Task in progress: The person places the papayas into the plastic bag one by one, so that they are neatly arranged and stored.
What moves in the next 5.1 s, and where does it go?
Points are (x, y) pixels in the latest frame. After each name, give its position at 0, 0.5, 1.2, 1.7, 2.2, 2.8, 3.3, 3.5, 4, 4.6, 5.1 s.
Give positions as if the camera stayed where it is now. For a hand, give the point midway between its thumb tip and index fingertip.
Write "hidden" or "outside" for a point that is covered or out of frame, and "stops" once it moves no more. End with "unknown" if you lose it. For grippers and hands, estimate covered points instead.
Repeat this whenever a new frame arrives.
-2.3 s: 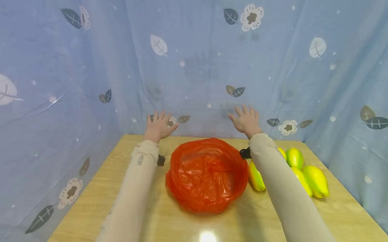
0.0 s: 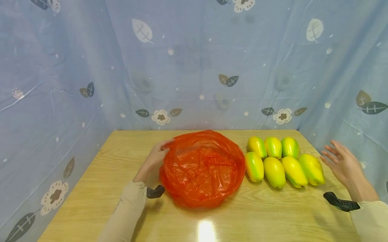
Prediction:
yellow-green papaya: (312, 169) (312, 169) (311, 168) (311, 168) (315, 153) (288, 137) (258, 133) (249, 133) (227, 135) (205, 139) (194, 144)

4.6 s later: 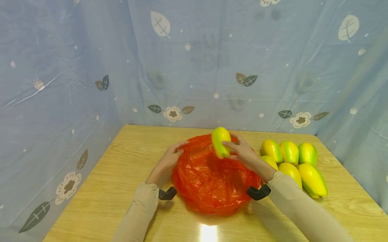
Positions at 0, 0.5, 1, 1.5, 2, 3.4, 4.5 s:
yellow-green papaya: (221, 143) (209, 147) (203, 154) (199, 154) stops
right hand: (227, 137) (215, 142) (207, 149) (203, 150) (202, 150) (238, 126) (285, 132)

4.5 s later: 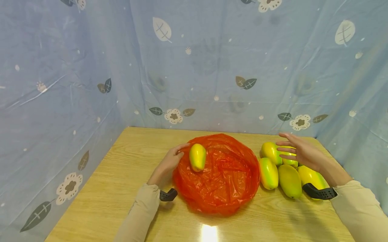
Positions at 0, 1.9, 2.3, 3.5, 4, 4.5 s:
yellow-green papaya: (312, 180) (312, 180) (311, 182) (312, 168) (298, 154) (275, 146)
right hand: (284, 136) (323, 169) (319, 173) (324, 161) (306, 146) (284, 137)

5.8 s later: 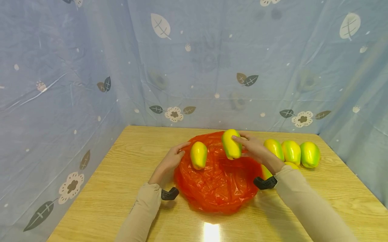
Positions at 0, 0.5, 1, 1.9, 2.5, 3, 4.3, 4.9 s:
yellow-green papaya: (232, 144) (223, 149) (218, 154) stops
right hand: (237, 136) (227, 141) (222, 145) (220, 147) (226, 142) (238, 139) (285, 137) (306, 143)

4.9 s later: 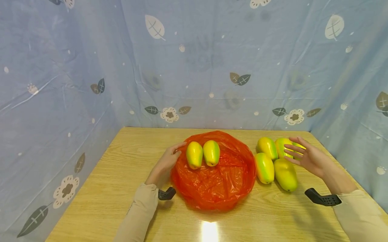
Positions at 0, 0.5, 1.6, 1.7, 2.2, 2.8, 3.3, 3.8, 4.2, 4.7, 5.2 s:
yellow-green papaya: (286, 175) (286, 175) (286, 175) (286, 175) (286, 174) (291, 169) (292, 153) (277, 142) (262, 139) (243, 140) (230, 148)
right hand: (297, 140) (316, 148) (301, 167) (301, 168) (294, 170) (302, 166) (304, 151) (287, 139) (271, 135) (250, 136) (236, 143)

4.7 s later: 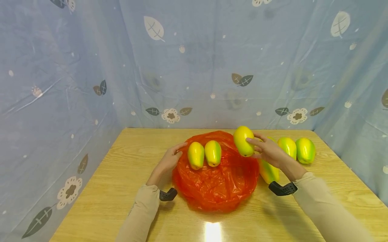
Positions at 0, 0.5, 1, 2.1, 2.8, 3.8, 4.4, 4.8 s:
yellow-green papaya: (244, 141) (232, 149) (230, 151) (230, 153) stops
right hand: (252, 136) (237, 143) (236, 146) (239, 146) (259, 138) (285, 154) (279, 161) (275, 161)

